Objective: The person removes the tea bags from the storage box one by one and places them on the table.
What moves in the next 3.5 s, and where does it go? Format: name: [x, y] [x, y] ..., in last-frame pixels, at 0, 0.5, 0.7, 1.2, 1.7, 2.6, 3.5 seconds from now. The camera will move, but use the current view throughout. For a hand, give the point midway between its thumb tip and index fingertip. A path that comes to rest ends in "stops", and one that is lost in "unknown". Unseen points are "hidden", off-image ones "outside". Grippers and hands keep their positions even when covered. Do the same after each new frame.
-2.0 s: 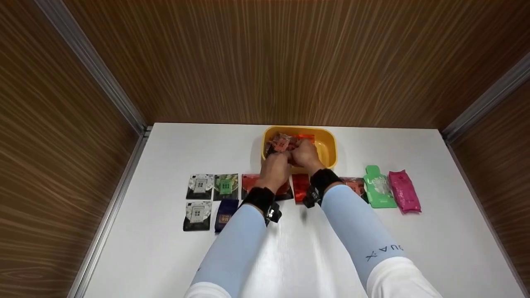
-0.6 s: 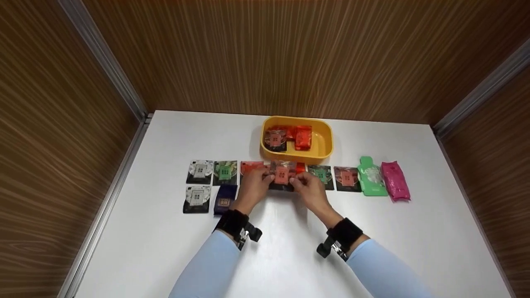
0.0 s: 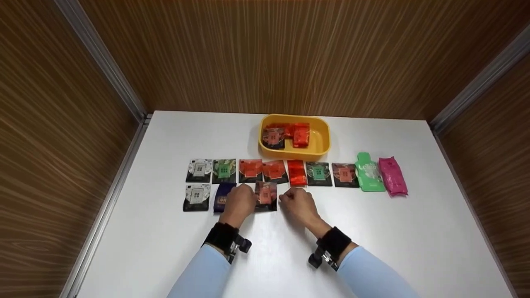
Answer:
pink and black tea bag: [265, 196] [254, 197] [254, 197] [256, 197] [259, 197] [258, 201] hidden
left hand: [257, 197] [245, 196] [245, 195] [255, 192] [264, 195] [272, 170] [285, 140]
right hand: [286, 197] [293, 196] [295, 195] [297, 194] [298, 195] [297, 177] [292, 138]

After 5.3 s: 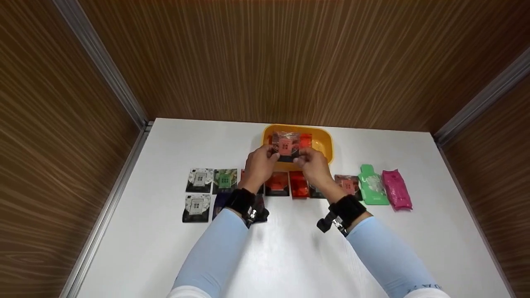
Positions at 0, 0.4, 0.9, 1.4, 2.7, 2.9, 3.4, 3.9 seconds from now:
pink and black tea bag: [286, 147] [283, 170] [282, 202] [281, 208] stops
left hand: [282, 150] [280, 174] [278, 207] [274, 211] [274, 209] [275, 204] [289, 177] [293, 154]
right hand: [300, 156] [298, 177] [298, 206] [296, 215] [297, 215] [299, 210] [304, 179] [312, 149]

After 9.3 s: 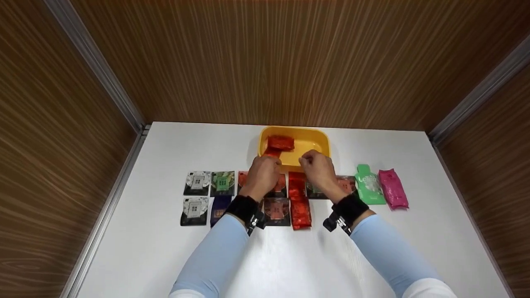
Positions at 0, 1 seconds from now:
left hand: [285, 164] [296, 160]

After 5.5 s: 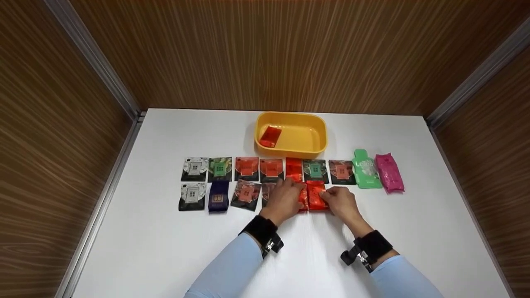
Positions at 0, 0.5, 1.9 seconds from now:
left hand: [309, 194] [308, 194] [283, 142]
right hand: [327, 193] [327, 193] [293, 136]

